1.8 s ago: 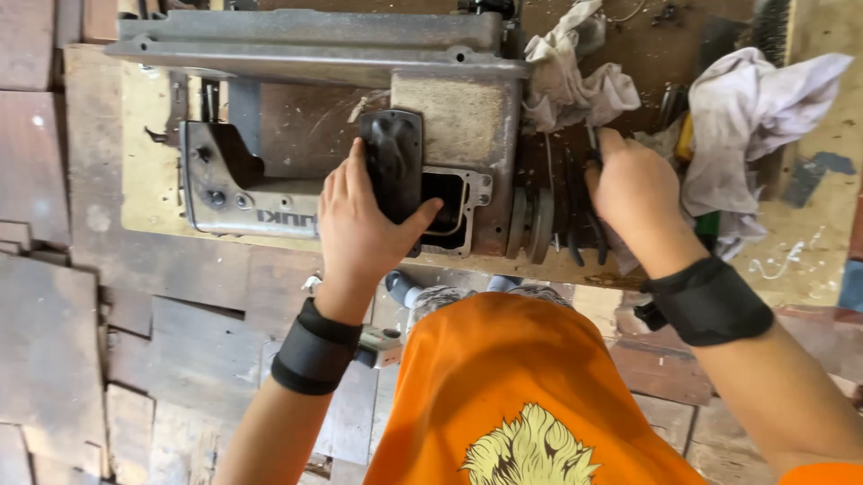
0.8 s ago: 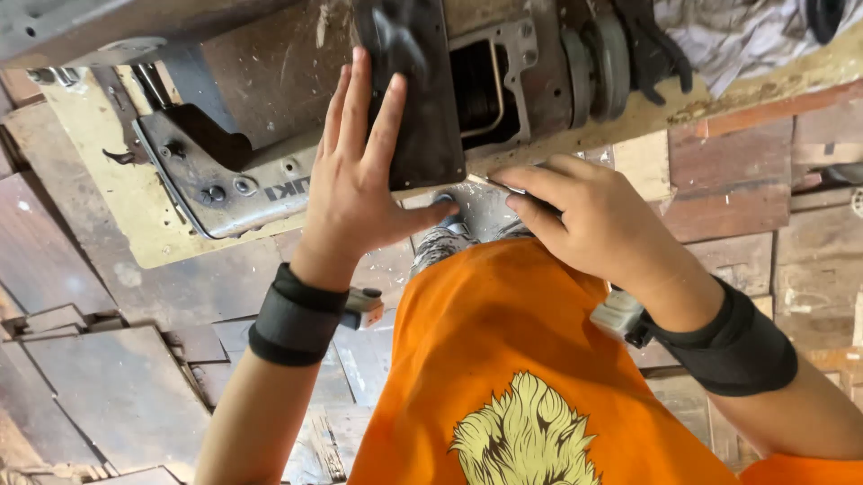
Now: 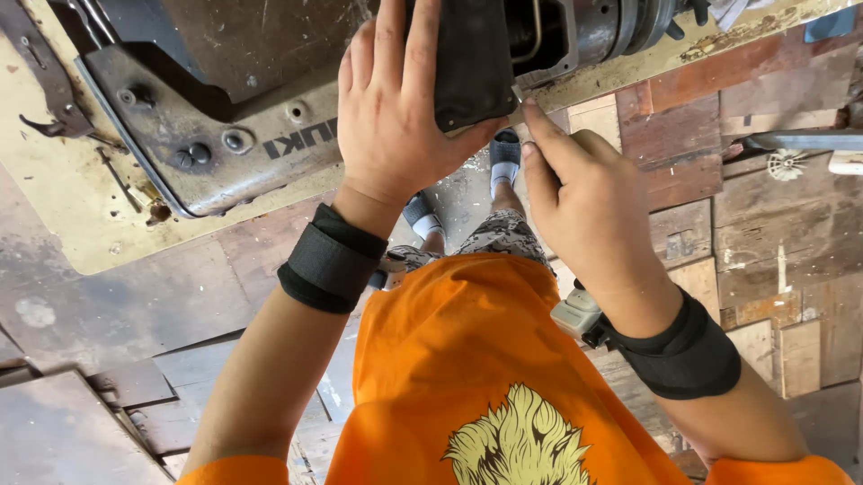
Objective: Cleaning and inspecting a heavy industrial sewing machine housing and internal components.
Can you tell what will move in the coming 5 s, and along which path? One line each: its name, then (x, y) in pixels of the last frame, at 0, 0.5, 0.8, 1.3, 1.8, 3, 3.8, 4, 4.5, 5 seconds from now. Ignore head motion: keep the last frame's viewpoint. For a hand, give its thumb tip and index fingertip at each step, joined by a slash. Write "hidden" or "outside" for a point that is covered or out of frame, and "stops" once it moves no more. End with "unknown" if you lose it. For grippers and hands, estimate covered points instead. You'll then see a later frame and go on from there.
black rectangular cover plate: (472, 47) (458, 51) (458, 49) (459, 57) (456, 60) (457, 61) (448, 45) (440, 39) (434, 26) (424, 16)
black-handled flathead screwdriver: (537, 137) (534, 127) (535, 119) (533, 104) (524, 104) (518, 80) (509, 29) (496, 6) outside (441, 75)
left hand: (476, 123)/outside (461, 131)/(396, 14) (459, 129)/(397, 16) (455, 129)/(397, 18) (450, 127)/(396, 22) (461, 129)/(395, 24) (452, 126)/(387, 9) (449, 127)/(384, 10) (447, 130)/(378, 13) (438, 129)/(368, 14)
right hand: (527, 148)/(525, 103) (533, 150)/(527, 100) (533, 146)/(526, 95) (532, 137)/(531, 90) (528, 139)/(523, 94) (519, 109)/(513, 61) (504, 30)/outside (495, 10)/outside outside (432, 86)/(422, 41)

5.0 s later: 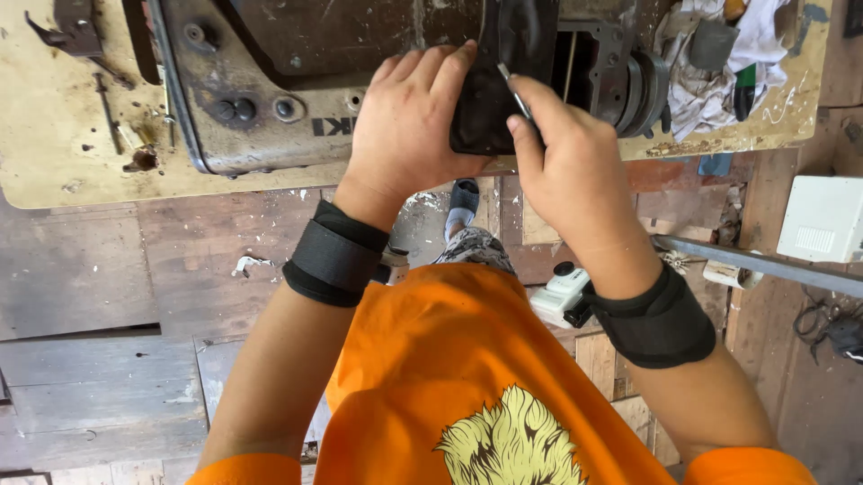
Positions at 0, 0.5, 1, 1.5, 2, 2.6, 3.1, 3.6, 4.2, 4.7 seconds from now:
black rectangular cover plate: (512, 57) (509, 43) (502, 46) (514, 48) (515, 47) (516, 54) (499, 71) (491, 67) (522, 86) (423, 59)
black-handled flathead screwdriver: (523, 108) (506, 91) (491, 100) (496, 85) (491, 79) (493, 87) (516, 82) (510, 33) (733, 153) (666, 109)
left hand: (485, 153)/(469, 38) (494, 147)/(461, 29) (476, 141)/outside (482, 146)/(453, 7) (483, 145)/(454, 11) (486, 145)/(456, 13) (488, 147)/(464, 20) (484, 151)/(468, 25) (497, 177)/(480, 69) (423, 164)/(384, 62)
right hand: (512, 114)/(517, 76) (499, 106)/(498, 65) (486, 109)/(484, 67) (496, 101)/(488, 59) (491, 97)/(484, 57) (492, 102)/(485, 56) (505, 85)/(504, 52) (503, 38)/(496, 2) (722, 146)/(740, 128) (663, 114)/(668, 103)

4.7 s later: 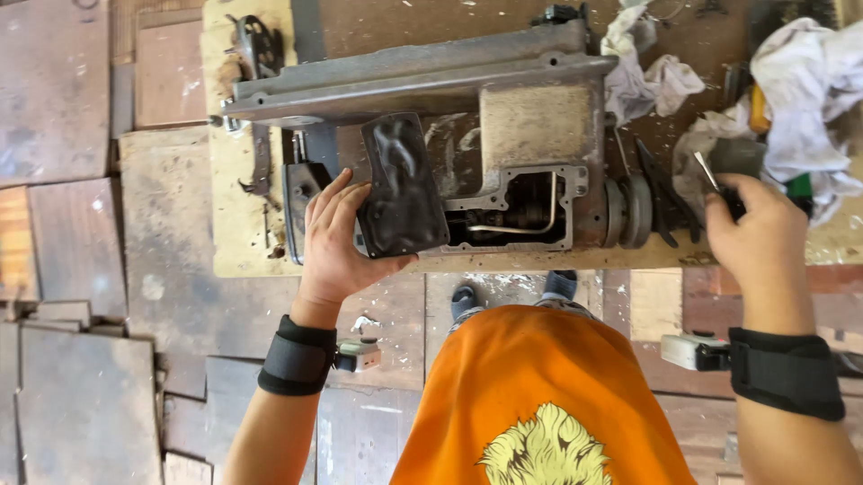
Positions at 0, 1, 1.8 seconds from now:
black rectangular cover plate: (402, 185) (318, 181) (315, 177)
black-handled flathead screwdriver: (723, 193) (730, 189) (766, 180)
left hand: (409, 253)/(370, 191) (326, 243)/(287, 181) (321, 247)/(282, 175)
right hand: (719, 198)/(726, 186) (720, 196)/(725, 187) (756, 195)/(756, 179)

